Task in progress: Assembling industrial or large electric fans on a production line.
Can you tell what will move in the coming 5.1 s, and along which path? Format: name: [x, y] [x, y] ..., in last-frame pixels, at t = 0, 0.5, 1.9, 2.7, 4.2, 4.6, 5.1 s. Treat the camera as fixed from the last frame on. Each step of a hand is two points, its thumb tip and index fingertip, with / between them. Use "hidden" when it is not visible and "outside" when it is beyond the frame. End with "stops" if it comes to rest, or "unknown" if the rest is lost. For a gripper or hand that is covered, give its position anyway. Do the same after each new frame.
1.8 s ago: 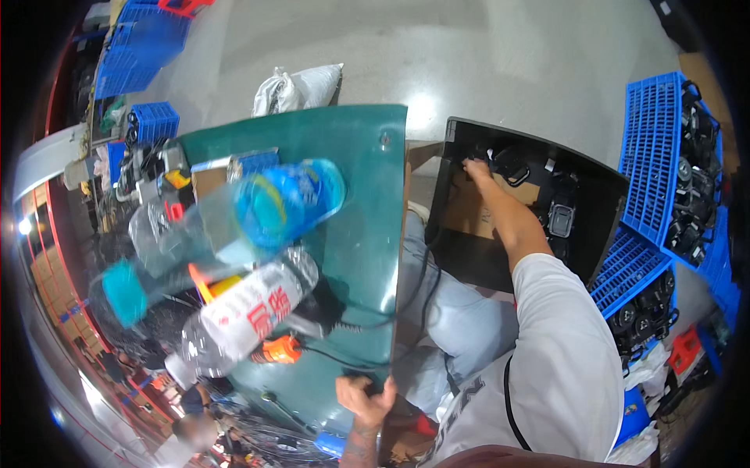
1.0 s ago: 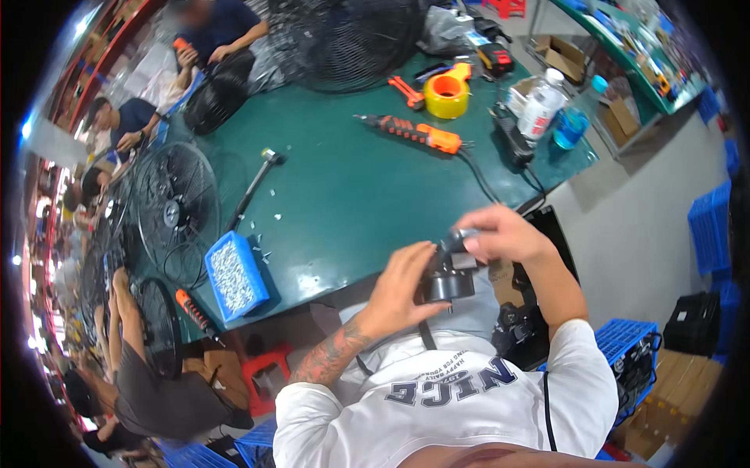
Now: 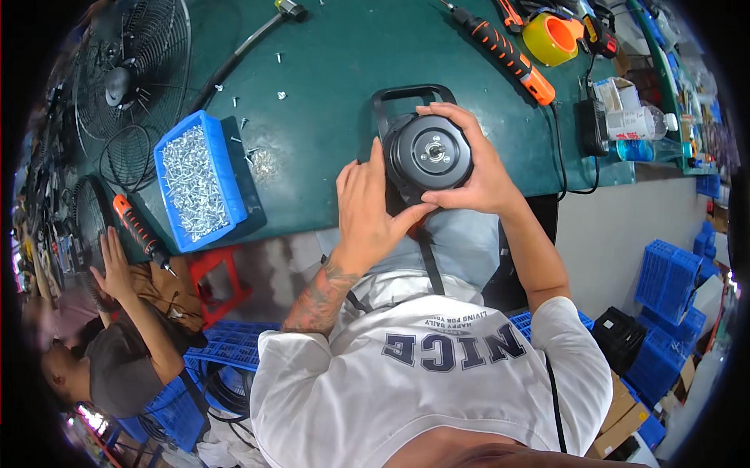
round black wire fan guard: hidden hidden hidden [449, 148] [413, 150] stops
orange and black electric screwdriver: [506, 53] [506, 53] [506, 53] [506, 53] [518, 60] [536, 71] [546, 81]
left hand: [430, 206]/[376, 142] [429, 211]/[373, 143] [425, 198]/[373, 129] [198, 181]/[243, 128] [196, 205]/[178, 187] [209, 171]/[203, 137] [197, 169]/[195, 163]

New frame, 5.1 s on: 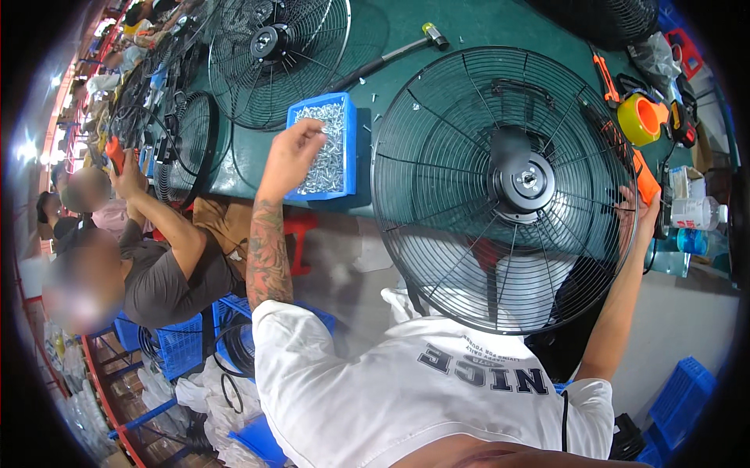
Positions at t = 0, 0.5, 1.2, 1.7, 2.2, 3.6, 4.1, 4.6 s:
round black wire fan guard: [510, 186] [510, 186] [510, 186] [510, 186] [510, 186] [510, 186] [484, 195] [502, 189]
orange and black electric screwdriver: [628, 158] [627, 157] [661, 204] [666, 197] [714, 289] [670, 219] [627, 121] [626, 121]
small handful of silver screws: [319, 129] [301, 147] [302, 157] [294, 138] [491, 210] hidden hidden hidden
left hand: [324, 139]/[324, 133] [294, 133]/[302, 137] [294, 131]/[303, 140] [295, 122]/[301, 131] [491, 219]/[495, 215] [509, 239]/[517, 215] [362, 143]/[356, 122] [374, 136]/[373, 118]
right hand: [658, 192]/[629, 181] [658, 193]/[630, 181] [687, 239]/[676, 225] [684, 192]/[683, 174] unknown

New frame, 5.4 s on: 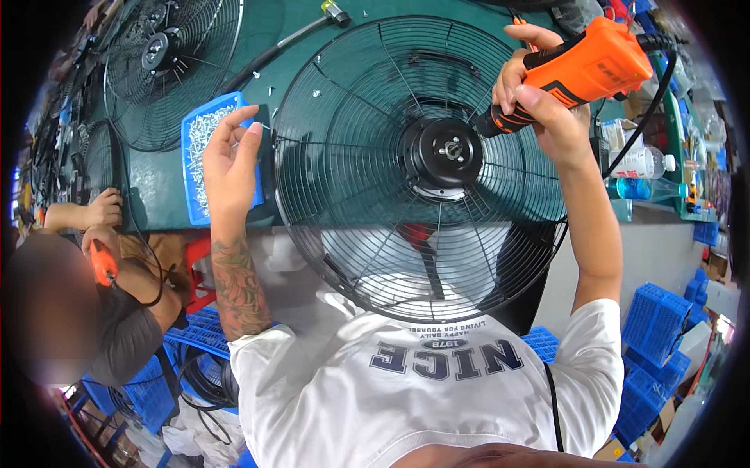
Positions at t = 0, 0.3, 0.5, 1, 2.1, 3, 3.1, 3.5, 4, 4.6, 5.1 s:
orange and black electric screwdriver: [562, 80] [603, 77] [621, 88] [645, 179] [635, 220] [615, 239] [607, 239] [596, 222] [542, 33] [504, 41] [500, 40]
small handful of silver screws: hidden [240, 160] [262, 164] [451, 175] [453, 198] [472, 240] [470, 240] hidden hidden hidden hidden
left hand: [257, 127]/[256, 112] [223, 161]/[242, 120] [250, 170]/[268, 117] [439, 169]/[449, 161] [448, 220]/[442, 221] [466, 257]/[441, 240] [464, 258]/[439, 242] [443, 253]/[431, 208] [287, 139]/[282, 119] stops
right hand: [518, 85]/[509, 37] [591, 88]/[554, 23] [621, 88]/[587, 22] [647, 187]/[638, 114] [635, 228]/[633, 165] [628, 249]/[630, 180] [622, 247]/[623, 178] [627, 239]/[622, 149] [506, 21]/outside [467, 45]/[461, 9] [459, 56]/[445, 16]

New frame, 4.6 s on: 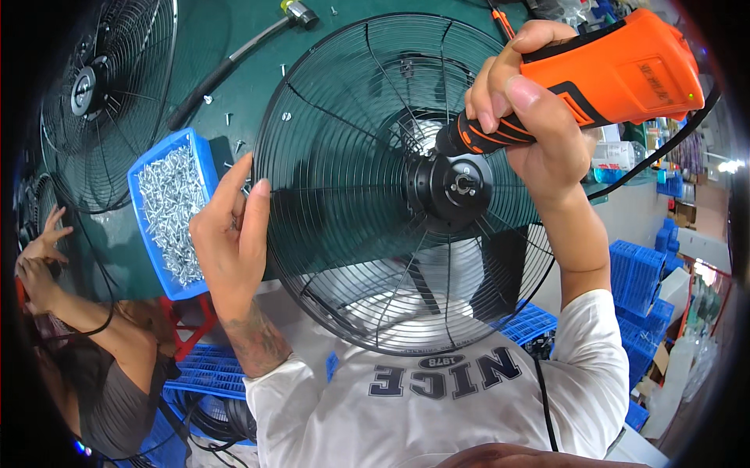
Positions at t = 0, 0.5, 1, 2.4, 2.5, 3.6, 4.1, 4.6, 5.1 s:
orange and black electric screwdriver: [568, 91] [567, 92] [557, 84] [674, 284] [674, 298] [625, 340] [592, 202] [571, 208] [564, 193]
small handful of silver screws: hidden hidden hidden [433, 256] [434, 256] [429, 262] [211, 209] [286, 211] [371, 213]
left hand: [258, 185]/[247, 158] [257, 182]/[246, 155] [254, 179]/[247, 155] [438, 259]/[436, 246] [442, 265]/[435, 254] [429, 267]/[428, 246] [186, 208]/[190, 166] [263, 198]/[310, 173] [373, 219]/[372, 215]
right hand: [524, 88]/[511, 33] [515, 102]/[496, 41] [473, 95]/[466, 46] [684, 278]/[702, 195] [685, 298]/[708, 217] [615, 360]/[633, 268] [498, 218]/[506, 149] [475, 233]/[483, 185] [458, 222]/[473, 165]

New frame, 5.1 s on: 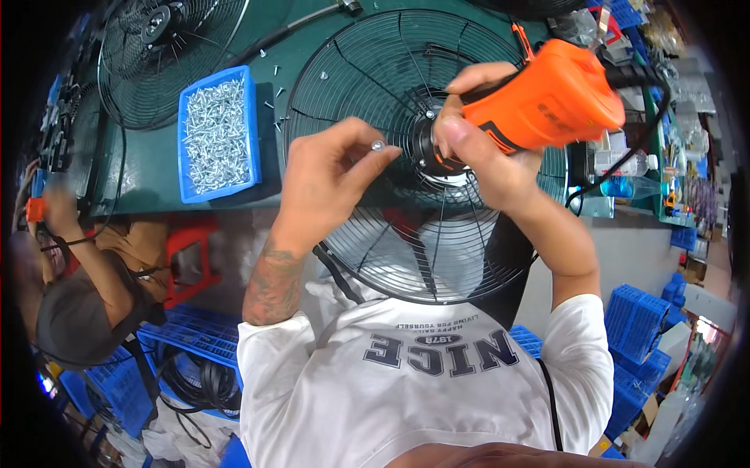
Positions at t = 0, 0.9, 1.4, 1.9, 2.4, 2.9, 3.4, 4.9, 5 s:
round black wire fan guard: [428, 152] [428, 152] [428, 152] [428, 152] [428, 156] [425, 156] [422, 152] [408, 157] [408, 155]
orange and black electric screwdriver: [527, 111] [650, 199] [654, 219] [623, 174] [596, 168] [588, 166] [651, 171] [537, 42] [535, 37]
small handful of silver screws: [377, 146] [419, 186] [427, 203] hidden hidden hidden hidden hidden hidden
left hand: [378, 151]/[378, 149] [412, 197]/[424, 178] [422, 212]/[430, 199] [346, 126]/[320, 78] [304, 101]/[293, 81] [291, 107]/[290, 77] [287, 107]/[288, 77] [272, 108]/[276, 81] [273, 108]/[277, 80]
right hand: [440, 128]/[453, 88] [652, 224]/[641, 107] [637, 255]/[627, 143] [559, 163]/[572, 121] [529, 161]/[544, 132] [509, 167]/[523, 139] [593, 164]/[592, 115] [517, 77]/[518, 61] [515, 82]/[512, 64]

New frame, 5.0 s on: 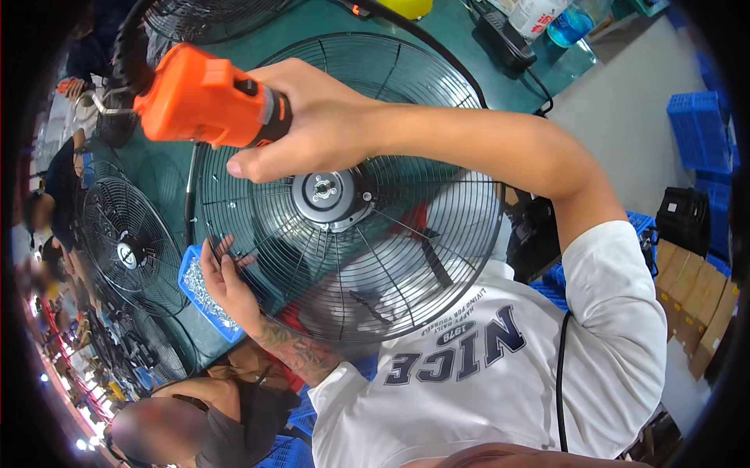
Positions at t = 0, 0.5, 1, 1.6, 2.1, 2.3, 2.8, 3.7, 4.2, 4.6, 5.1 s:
black fan motor with handle: [328, 193] [328, 193] [328, 193] [328, 193] [328, 193] [328, 193] [328, 196] [205, 254] [52, 310] [54, 266] [69, 254]
round black wire fan guard: [342, 190] [348, 187] [330, 198] [265, 244] [263, 246] [260, 247] [293, 249] [200, 328] [68, 326] [60, 253] [76, 251]
orange and black electric screwdriver: [213, 103] [207, 110] [226, 110] [194, 143] [201, 150] [209, 151] [221, 146] [432, 47] [406, 76] stops
left hand: [222, 259]/[210, 238] [221, 260]/[209, 240] [226, 257]/[212, 237] [232, 252]/[219, 231] [234, 252]/[221, 230] [232, 252]/[218, 230] [238, 238]/[224, 222] [230, 345]/[218, 308] [111, 329]/[106, 313] [77, 291]/[79, 284] [91, 278]/[96, 268]
right hand: [241, 172]/[237, 142] [236, 175]/[237, 149] [239, 174]/[235, 139] [199, 155]/[188, 131] [211, 167]/[199, 138] [216, 184]/[203, 115] [228, 167]/[207, 126] [452, 30]/[424, 40] [420, 100]/[409, 102] [393, 200]/[378, 164] [403, 203]/[395, 166]

